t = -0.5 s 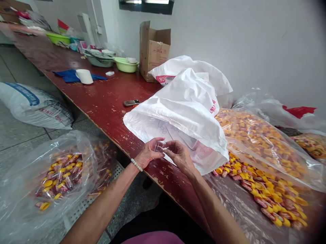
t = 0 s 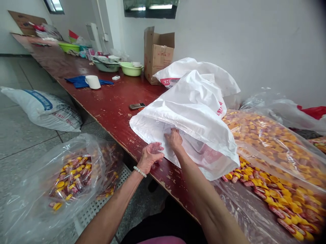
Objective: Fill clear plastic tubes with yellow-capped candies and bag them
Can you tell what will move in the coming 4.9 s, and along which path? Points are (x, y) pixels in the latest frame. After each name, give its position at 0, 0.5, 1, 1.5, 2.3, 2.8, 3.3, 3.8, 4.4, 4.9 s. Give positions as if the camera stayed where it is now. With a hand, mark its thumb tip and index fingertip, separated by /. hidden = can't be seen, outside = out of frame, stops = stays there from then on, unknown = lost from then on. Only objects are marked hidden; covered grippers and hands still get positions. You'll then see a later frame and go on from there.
bunch of clear plastic tubes for yellow-capped candies: (156, 148) (165, 154) (169, 157) (195, 183) (209, 196) (201, 187) (214, 199) (200, 187) (204, 189) (199, 188)
left hand: (165, 154)/(161, 144) (171, 159)/(167, 149) (180, 166)/(174, 154) (206, 196)/(200, 178) (220, 213)/(210, 192) (209, 201)/(203, 184) (223, 216)/(217, 197) (208, 201)/(201, 184) (212, 205)/(206, 185) (208, 204)/(201, 185)
right hand: (168, 133)/(171, 129) (177, 157)/(172, 150) (207, 170)/(205, 160) (235, 177)/(236, 177) (217, 215)/(220, 199) (226, 172)/(223, 168) (232, 204)/(225, 198) (230, 173)/(230, 170) (242, 184)/(239, 181) (227, 202)/(221, 190)

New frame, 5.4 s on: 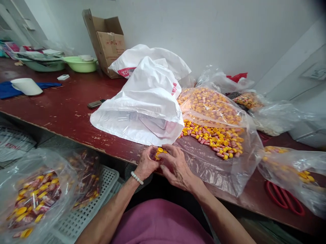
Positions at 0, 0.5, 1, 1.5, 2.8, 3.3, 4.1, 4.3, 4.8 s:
bunch of clear plastic tubes for yellow-capped candies: (158, 154) (159, 152) (165, 155) (169, 158) (162, 155) (162, 152) (163, 152) (162, 150) (161, 154)
left hand: (164, 161)/(161, 151) (165, 161)/(159, 151) (172, 163)/(166, 151) (175, 168)/(174, 156) (169, 165)/(165, 155) (171, 162)/(167, 153) (171, 159)/(168, 154) (171, 158)/(166, 151) (170, 165)/(169, 156)
right hand: (165, 164)/(158, 156) (184, 129)/(183, 128) (195, 137)/(190, 132) (179, 155)/(170, 152) (190, 137)/(189, 136) (191, 139)/(190, 139) (164, 159)/(162, 153) (172, 154)/(170, 143) (168, 159)/(167, 148)

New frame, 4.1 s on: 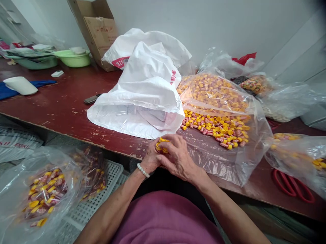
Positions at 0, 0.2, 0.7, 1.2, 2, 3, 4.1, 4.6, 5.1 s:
bunch of clear plastic tubes for yellow-capped candies: (161, 146) (161, 144) (160, 148) (155, 150) (158, 157) (115, 158) hidden hidden hidden
pair of clear plastic tubes for yellow-capped candies: hidden hidden hidden hidden hidden hidden (176, 143) (170, 143) (161, 150)
left hand: (171, 152)/(167, 147) (171, 152)/(166, 145) (170, 159)/(168, 150) (161, 162)/(164, 149) (167, 171)/(167, 157) (120, 159)/(122, 147) unknown
right hand: (162, 153)/(160, 147) (171, 147)/(168, 136) (167, 153)/(166, 141) (167, 149)/(163, 142) (156, 146)/(152, 138) unknown

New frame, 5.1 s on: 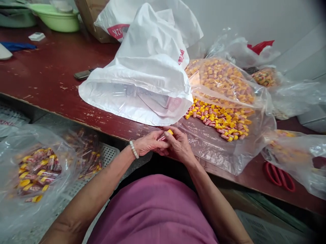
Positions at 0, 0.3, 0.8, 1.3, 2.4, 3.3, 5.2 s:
pair of clear plastic tubes for yellow-capped candies: (165, 136) (162, 137) (160, 138) (161, 137) (171, 142) (173, 142) (201, 145)
small handful of yellow-capped candies: hidden hidden hidden (181, 136) hidden (191, 142) (216, 149)
left hand: (173, 144)/(175, 141) (168, 147)/(169, 142) (168, 145)/(166, 143) (170, 146)/(169, 144) (179, 151)/(177, 148) (176, 152)/(178, 151) unknown
right hand: (165, 133)/(163, 128) (178, 132)/(175, 132) (172, 141)/(172, 144) (184, 135)/(183, 142) (181, 140)/(181, 144) (181, 145)/(176, 138) (208, 148)/(207, 148)

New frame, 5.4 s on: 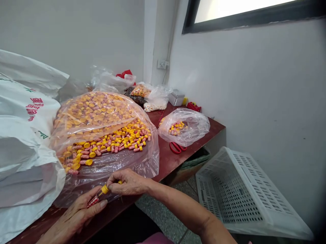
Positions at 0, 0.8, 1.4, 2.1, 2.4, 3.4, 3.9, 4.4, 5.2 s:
pair of clear plastic tubes for yellow-capped candies: (97, 197) (86, 206) (84, 190) hidden hidden (47, 210) (38, 224) (28, 239) (78, 212)
small handful of yellow-capped candies: (120, 182) (106, 194) (97, 178) hidden hidden (115, 167) (185, 129) hidden hidden
right hand: (110, 191)/(109, 190) (92, 201)/(99, 200) (97, 171)/(102, 174) (102, 163)/(96, 167) (98, 165)/(95, 167) (119, 154)/(113, 155) (187, 120)/(186, 123) (189, 118)/(186, 118) (92, 196)/(85, 197)

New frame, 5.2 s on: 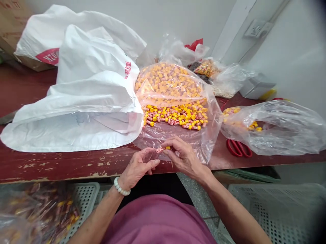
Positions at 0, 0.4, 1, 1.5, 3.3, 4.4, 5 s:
pair of clear plastic tubes for yellow-capped candies: (152, 155) (152, 157) (145, 152) (150, 153) hidden hidden hidden
yellow-capped candy: (164, 149) (158, 154) (146, 147) (154, 152) hidden hidden hidden
left hand: (161, 160)/(161, 153) (161, 162)/(161, 155) (151, 152)/(151, 144) (159, 158)/(159, 151) unknown
right hand: (167, 150)/(161, 148) (164, 153)/(158, 148) (186, 126)/(187, 125) (161, 148)/(155, 145) (146, 133)/(147, 130) (110, 120)/(109, 119) (87, 138)/(83, 134)

